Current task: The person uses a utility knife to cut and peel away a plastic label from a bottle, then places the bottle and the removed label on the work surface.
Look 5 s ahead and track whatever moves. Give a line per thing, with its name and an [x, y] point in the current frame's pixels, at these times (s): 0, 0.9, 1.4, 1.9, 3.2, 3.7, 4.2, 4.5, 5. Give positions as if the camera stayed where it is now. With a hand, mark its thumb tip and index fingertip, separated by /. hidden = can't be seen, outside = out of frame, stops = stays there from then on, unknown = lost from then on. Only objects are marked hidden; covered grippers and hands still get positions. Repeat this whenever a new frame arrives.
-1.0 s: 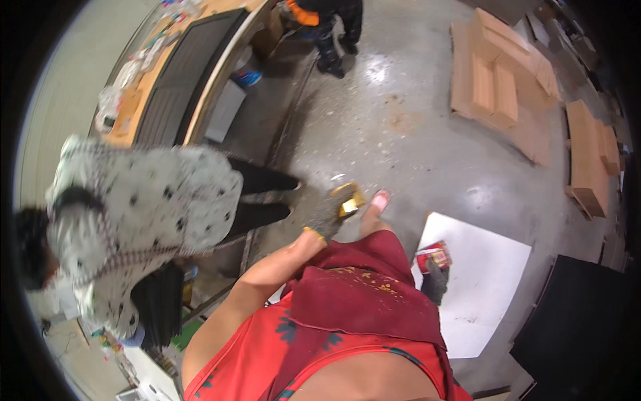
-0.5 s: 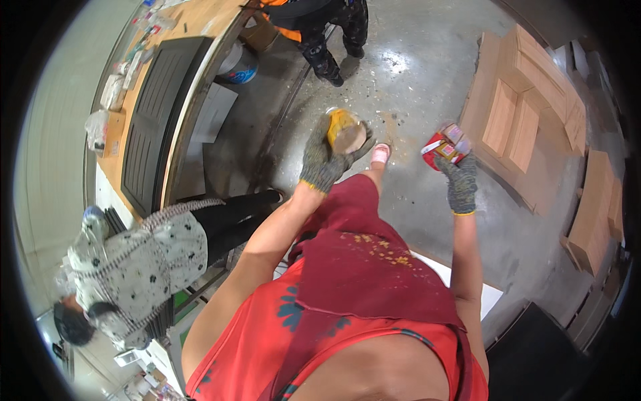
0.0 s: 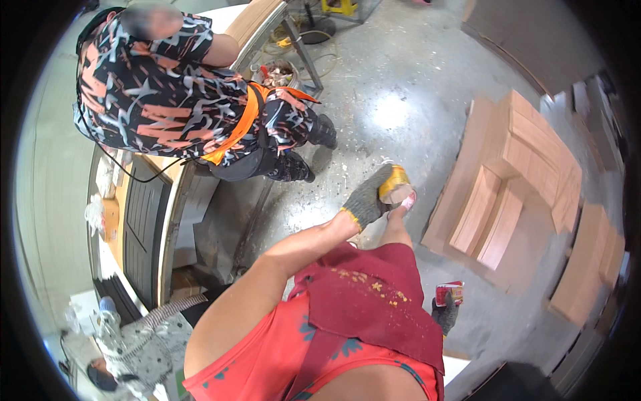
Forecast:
yellow cut-down putty container: [396, 184] [378, 64] [323, 69] hidden hidden hidden hidden hidden hidden
red and white cut-down carton: [450, 294] [481, 75] [451, 26] [445, 39] [481, 25] outside outside outside outside
left hand: [386, 169]/[396, 170] [367, 59]/[369, 62] [311, 69]/[311, 69] [281, 87]/[276, 91] outside outside outside outside outside
right hand: [447, 294]/[455, 286] [481, 72]/[480, 73] [451, 23]/[448, 25] [444, 33]/[445, 40] [482, 20]/[482, 27] outside outside outside outside

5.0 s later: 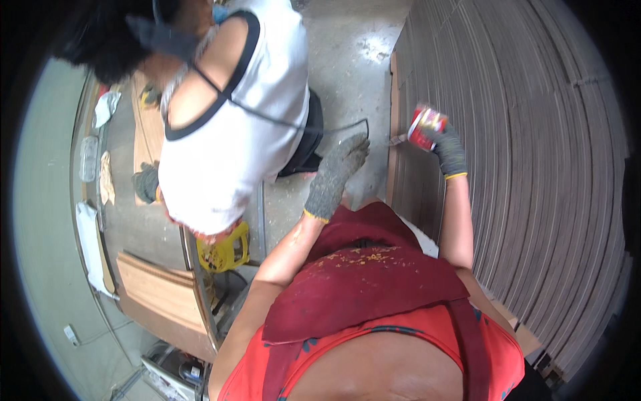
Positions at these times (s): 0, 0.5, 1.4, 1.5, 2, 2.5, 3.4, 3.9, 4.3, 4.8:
red and white cut-down carton: [427, 127] [414, 25] outside outside hidden hidden hidden hidden hidden hidden
left hand: [358, 160]/[364, 145] [358, 129]/[360, 121] [310, 8]/[317, 10] outside outside outside outside outside outside [420, 9]/[440, 23]
right hand: [423, 129]/[429, 117] [435, 26]/[407, 19] outside outside unknown

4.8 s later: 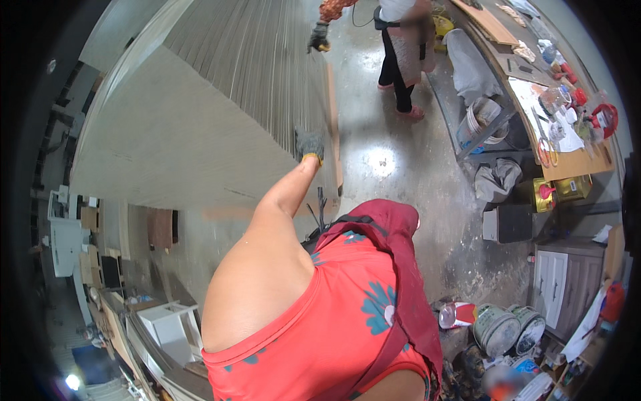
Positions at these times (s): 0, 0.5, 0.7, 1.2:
left hand: [321, 131]/[299, 124] [388, 171]/[388, 168] [386, 180]/[391, 175] [429, 205]/[436, 207]

